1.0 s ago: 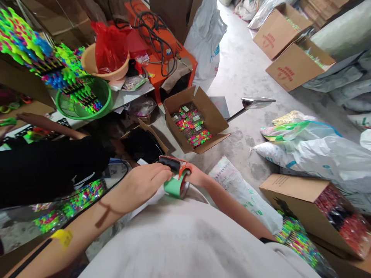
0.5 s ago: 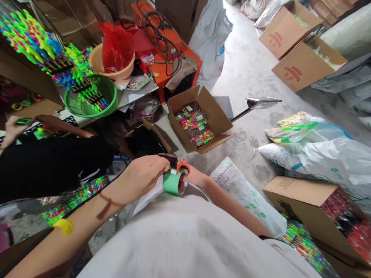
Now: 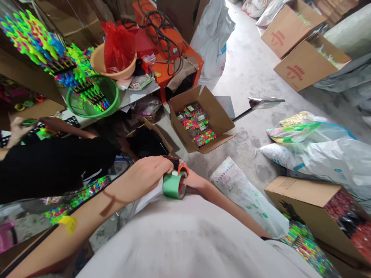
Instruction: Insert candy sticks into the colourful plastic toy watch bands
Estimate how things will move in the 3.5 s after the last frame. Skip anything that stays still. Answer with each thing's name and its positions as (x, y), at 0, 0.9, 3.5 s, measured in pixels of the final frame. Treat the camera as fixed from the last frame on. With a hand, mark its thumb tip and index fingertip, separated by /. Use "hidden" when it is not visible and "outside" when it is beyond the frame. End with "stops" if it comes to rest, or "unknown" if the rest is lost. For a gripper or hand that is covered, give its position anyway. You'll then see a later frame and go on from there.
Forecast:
orange tape dispenser with green tape roll: (174, 181) (160, 152) (141, 73)
left hand: (164, 167)/(168, 172) (145, 142)/(148, 145) (156, 185)/(154, 186)
right hand: (174, 181)/(172, 172) (164, 158)/(162, 151) unknown

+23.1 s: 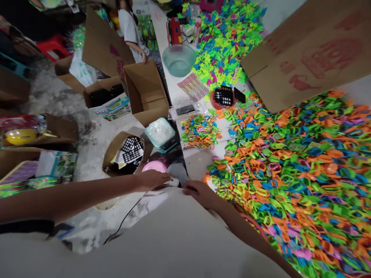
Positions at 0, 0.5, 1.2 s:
right hand: (183, 189)/(182, 190) (171, 188)/(163, 175) (169, 155)/(164, 147)

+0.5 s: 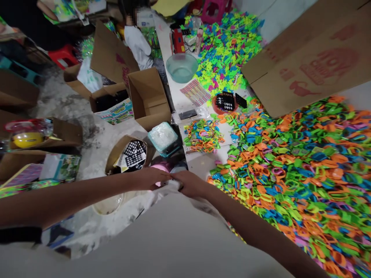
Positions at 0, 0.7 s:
left hand: (158, 187)/(172, 181) (154, 179)/(153, 173)
right hand: (176, 191)/(167, 178) (173, 158)/(168, 150)

